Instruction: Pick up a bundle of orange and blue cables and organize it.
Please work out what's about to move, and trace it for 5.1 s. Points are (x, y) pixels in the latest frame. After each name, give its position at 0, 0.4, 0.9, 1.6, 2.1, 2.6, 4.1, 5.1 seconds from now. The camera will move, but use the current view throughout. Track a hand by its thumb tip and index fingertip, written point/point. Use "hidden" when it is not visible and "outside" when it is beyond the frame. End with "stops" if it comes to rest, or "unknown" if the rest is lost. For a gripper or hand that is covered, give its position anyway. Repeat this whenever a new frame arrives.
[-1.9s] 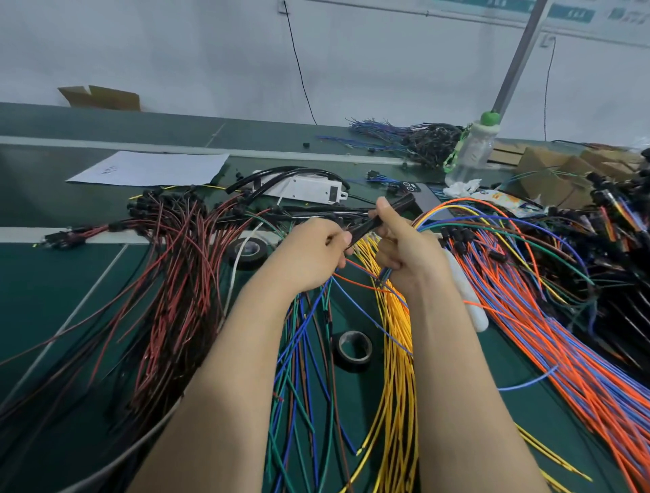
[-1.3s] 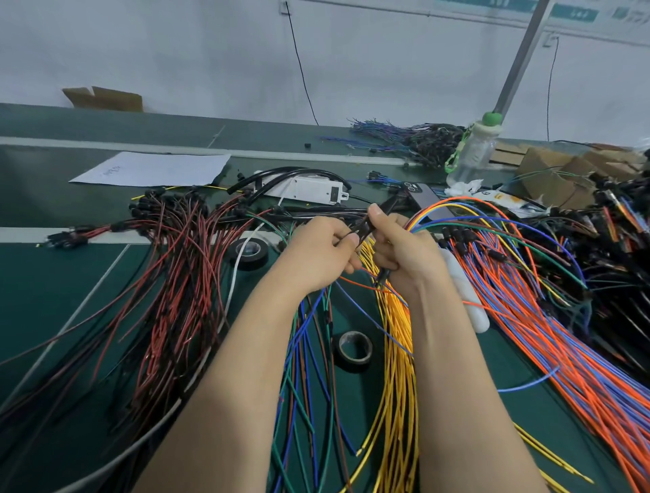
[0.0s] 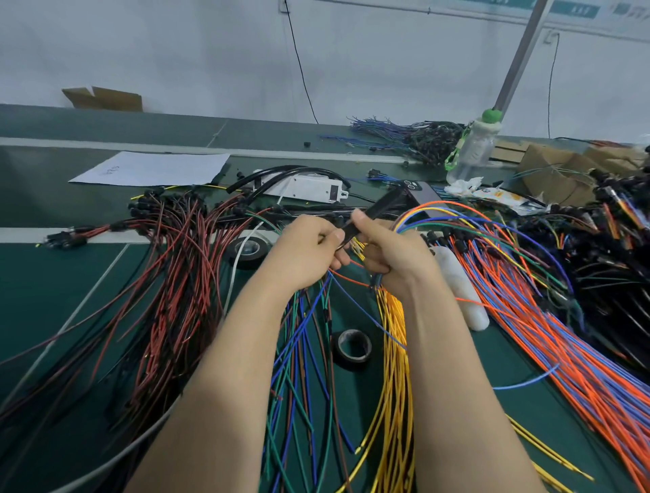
black plastic sleeve tube: (348, 233) (348, 231) (362, 220) (354, 235) (376, 221) (393, 218) (384, 213) (293, 212)
left hand: (339, 229)/(349, 250) (340, 229)/(346, 251) (335, 235)/(343, 253) (336, 242)/(342, 256) (326, 244)/(330, 256) (322, 240)/(326, 250) (307, 197)/(305, 211) (315, 202)/(317, 216)
right hand: (354, 213)/(364, 233) (351, 216)/(368, 234) (344, 226)/(366, 243) (362, 217)/(381, 236) (350, 223)/(373, 238) (356, 222)/(380, 237) (367, 202)/(378, 220) (380, 198)/(391, 223)

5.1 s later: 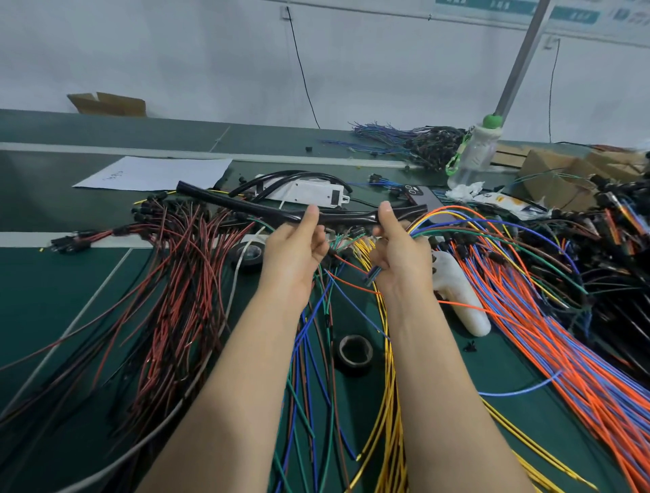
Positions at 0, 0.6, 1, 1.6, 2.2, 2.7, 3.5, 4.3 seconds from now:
black plastic sleeve tube: (295, 218) (254, 232) (260, 226) (287, 217) (313, 219) (312, 220) (295, 221) (335, 298)
left hand: (317, 207)/(319, 222) (339, 220)/(341, 224) (324, 219)/(324, 224) (305, 212)/(305, 220) (284, 210)/(286, 220) (232, 205)/(243, 210) (260, 213)/(272, 213) (364, 240)/(369, 267)
right hand: (381, 204)/(392, 228) (374, 208)/(380, 229) (383, 213)/(386, 226) (374, 205)/(386, 227) (374, 206)/(378, 228) (396, 209)/(400, 228) (401, 201)/(391, 226) (368, 217)/(365, 233)

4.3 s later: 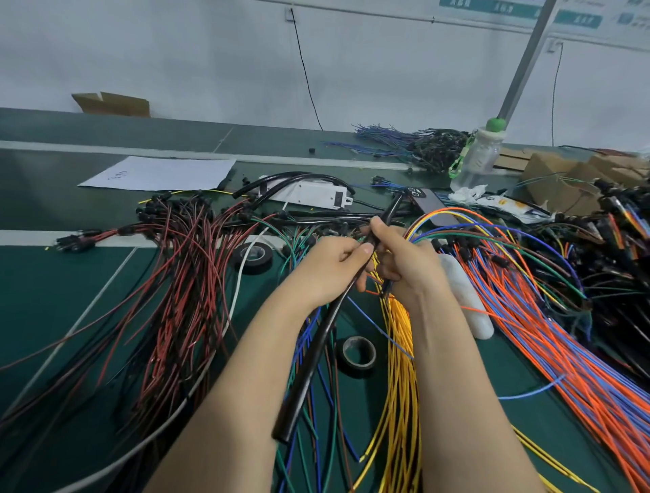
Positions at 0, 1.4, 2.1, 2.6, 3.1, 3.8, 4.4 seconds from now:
black plastic sleeve tube: (338, 300) (368, 239) (362, 242) (361, 246) (361, 248) (378, 231) (397, 229)
left hand: (368, 242)/(372, 269) (363, 240)/(370, 258) (353, 240)/(359, 260) (350, 247)/(358, 263) (346, 249)/(351, 269) (344, 250)/(352, 266) (351, 251)/(355, 264)
right hand: (371, 219)/(369, 235) (381, 211)/(379, 231) (367, 222)/(383, 246) (370, 226)/(390, 247) (375, 228)/(391, 248) (359, 230)/(377, 251) (376, 225)/(397, 248)

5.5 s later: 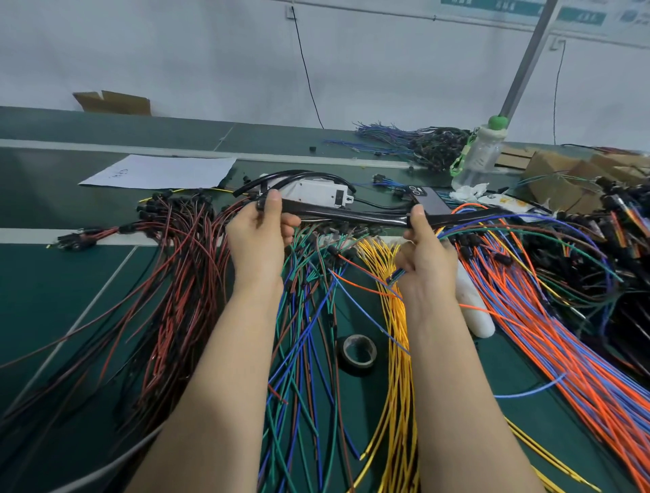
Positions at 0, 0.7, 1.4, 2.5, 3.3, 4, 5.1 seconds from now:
black plastic sleeve tube: (381, 219) (319, 218) (225, 227) (395, 135) (329, 158) (292, 163) (233, 191)
bundle of orange, blue, green and yellow cables: (513, 222) (507, 221) (477, 229) (514, 223) (512, 223) (499, 224) (514, 221)
left hand: (272, 191)/(282, 209) (274, 201)/(283, 217) (348, 216)/(353, 219) (387, 244)/(390, 247) (375, 230)/(391, 226) (365, 214)/(385, 220) (295, 181)/(304, 193)
right hand: (414, 207)/(418, 230) (401, 208)/(407, 227) (361, 215)/(374, 235) (450, 192)/(447, 228) (452, 187)/(444, 219) (436, 185)/(430, 213) (471, 180)/(463, 214)

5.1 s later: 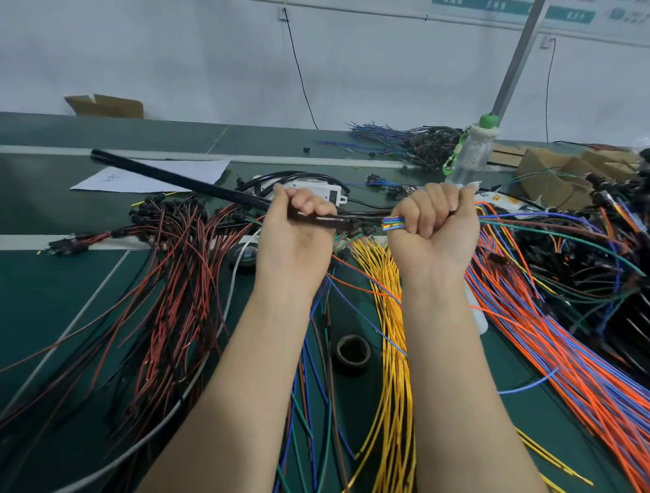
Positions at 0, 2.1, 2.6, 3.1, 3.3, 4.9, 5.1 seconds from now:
black plastic sleeve tube: (223, 193) hidden (276, 242) (271, 232) (278, 241) (272, 241) (265, 240)
bundle of orange, blue, green and yellow cables: (503, 219) hidden hidden (523, 221) (522, 221) hidden (487, 214)

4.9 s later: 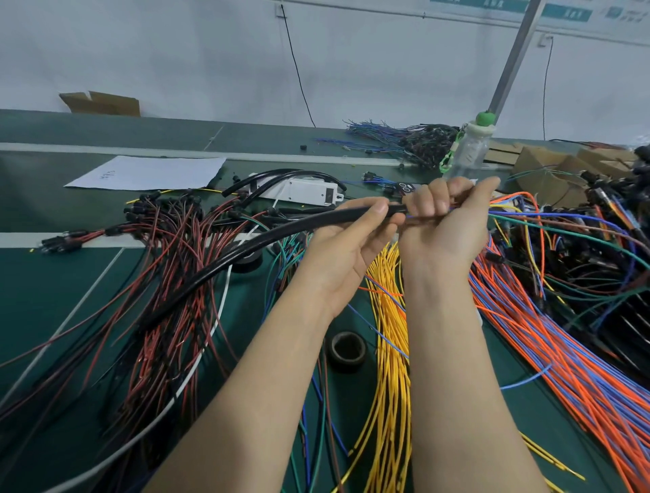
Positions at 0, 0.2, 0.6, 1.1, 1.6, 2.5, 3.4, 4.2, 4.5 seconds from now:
black plastic sleeve tube: (266, 238) (259, 237) (177, 239) (211, 245) (215, 248) (240, 252) (238, 235) (258, 230) (215, 235)
bundle of orange, blue, green and yellow cables: hidden (481, 211) (419, 224) (411, 216) (401, 207) (418, 217) (427, 220) (441, 205) (429, 218)
left hand: (383, 208)/(388, 203) (377, 206)/(382, 200) (306, 202)/(309, 203) (337, 204)/(338, 204) (325, 197)/(330, 194) (347, 203)/(354, 201) (326, 195)/(345, 198) (322, 188)/(351, 189) (368, 204)/(375, 188)

